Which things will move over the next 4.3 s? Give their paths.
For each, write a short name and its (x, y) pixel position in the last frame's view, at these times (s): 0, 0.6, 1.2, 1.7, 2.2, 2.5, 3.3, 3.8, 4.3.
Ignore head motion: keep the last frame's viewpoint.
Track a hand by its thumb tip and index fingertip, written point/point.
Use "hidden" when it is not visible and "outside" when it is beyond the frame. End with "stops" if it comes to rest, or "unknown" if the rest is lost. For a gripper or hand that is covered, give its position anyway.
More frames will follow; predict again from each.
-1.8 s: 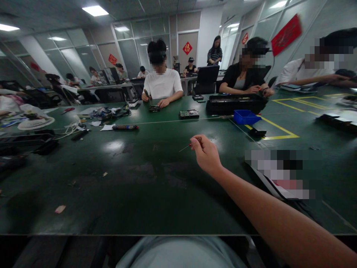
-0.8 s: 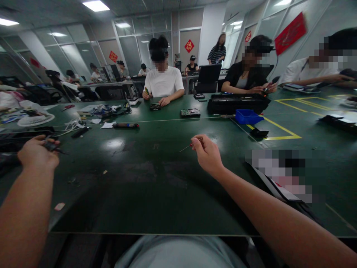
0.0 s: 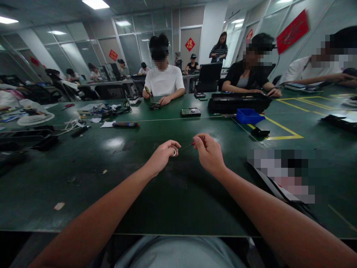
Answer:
small red-handled screwdriver: (192, 144) (190, 145) (188, 146) (188, 149) (191, 144) (193, 144) (190, 144) (186, 149) (186, 147)
right hand: (196, 138)/(193, 141) (194, 140)/(191, 141) (190, 140)/(194, 149) (191, 142)/(188, 148) (199, 134)/(194, 140) (200, 134)/(197, 139) (195, 137)/(192, 140) (186, 145)/(192, 151) (189, 145)/(187, 144)

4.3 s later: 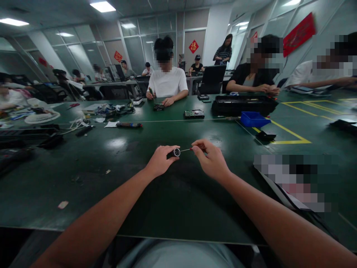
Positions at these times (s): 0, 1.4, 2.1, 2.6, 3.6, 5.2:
small red-handled screwdriver: (191, 149) (196, 146) (195, 147) (197, 146) stops
black cylindrical part with silver rim: (173, 153) (173, 152) (173, 152) (165, 146) (172, 152) hidden
small round metal insert: hidden (177, 151) (181, 156) (182, 162) hidden hidden
left hand: (178, 157)/(180, 147) (176, 156)/(180, 147) (177, 157)/(180, 148) (168, 141)/(170, 138) (179, 155)/(178, 153) unknown
right hand: (194, 147)/(192, 146) (203, 138)/(199, 142) (201, 140)/(199, 144) (203, 139)/(200, 143) stops

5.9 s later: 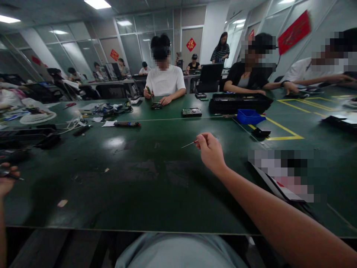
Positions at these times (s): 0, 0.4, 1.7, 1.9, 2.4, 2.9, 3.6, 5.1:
small red-handled screwdriver: (194, 143) (194, 143) (190, 145) (189, 144) (188, 147) (186, 147) (186, 148) (190, 144)
black cylindrical part with silver rim: hidden (64, 144) (171, 150) (171, 150) (171, 150) (171, 150) (171, 151) (173, 152)
right hand: (200, 135)/(197, 140) (199, 136)/(196, 140) (195, 139)/(192, 141) (193, 139)/(191, 140) (189, 141)/(199, 154) (187, 146)/(189, 147) (188, 146)/(184, 146) (193, 138)/(192, 143)

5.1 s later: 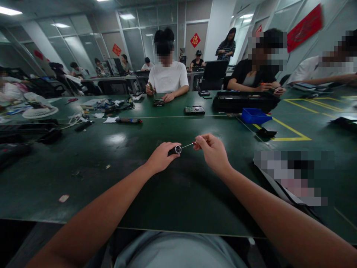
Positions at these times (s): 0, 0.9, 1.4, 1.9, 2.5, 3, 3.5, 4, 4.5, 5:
black cylindrical part with silver rim: (175, 150) (175, 150) (174, 149) (174, 149) (172, 147) (174, 149) (174, 152) (168, 140) (175, 155) (169, 150)
small round metal insert: hidden hidden hidden hidden (176, 146) (178, 149) (181, 153) (180, 158) hidden hidden
left hand: (179, 155)/(181, 145) (178, 154)/(180, 144) (178, 154)/(180, 144) (178, 154)/(180, 144) (176, 151)/(180, 142) (177, 154)/(181, 145) (176, 155)/(182, 147) (172, 144)/(172, 137) (181, 158)/(181, 153) (177, 152)/(175, 151)
right hand: (197, 136)/(196, 141) (192, 140)/(200, 150) (193, 141)/(192, 146) (197, 140)/(193, 136) (203, 133)/(199, 139) (201, 134)/(197, 139) stops

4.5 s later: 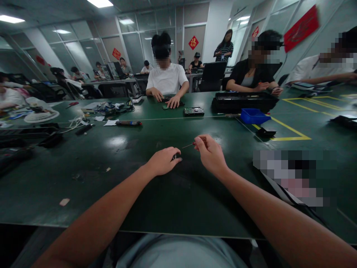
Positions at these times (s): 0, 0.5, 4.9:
black cylindrical part with silver rim: (174, 157) (169, 152) hidden
left hand: (181, 160)/(181, 155) (177, 154)/(174, 153) (62, 143)/(58, 146)

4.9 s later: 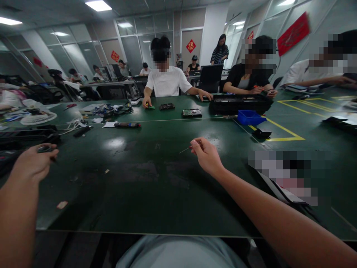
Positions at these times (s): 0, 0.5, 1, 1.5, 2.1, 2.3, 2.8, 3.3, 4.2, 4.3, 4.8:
small red-handled screwdriver: (190, 147) (188, 149) (192, 149) (195, 143) (194, 144) (194, 144) (192, 145) (191, 147) (195, 143) (194, 143) (193, 145)
black cylindrical part with silver rim: (44, 150) (144, 134) (179, 156) (176, 152) (175, 151) (176, 151) (175, 151) (175, 151) (175, 152) stops
left hand: (61, 145)/(56, 148) (152, 139)/(152, 133) (182, 159)/(187, 154) (181, 156)/(183, 146) (180, 155)/(182, 146) (181, 155)/(182, 146) (181, 155)/(182, 146) (181, 155)/(181, 146) (177, 157)/(180, 150) stops
right hand: (192, 141)/(191, 145) (190, 143)/(188, 147) (197, 139)/(194, 143) (202, 136)/(199, 138) (201, 137)/(198, 139) (199, 138)/(197, 141) (194, 143)/(193, 142) (196, 141)/(191, 142) (202, 135)/(199, 140) (201, 135)/(198, 139) (197, 139)/(195, 142)

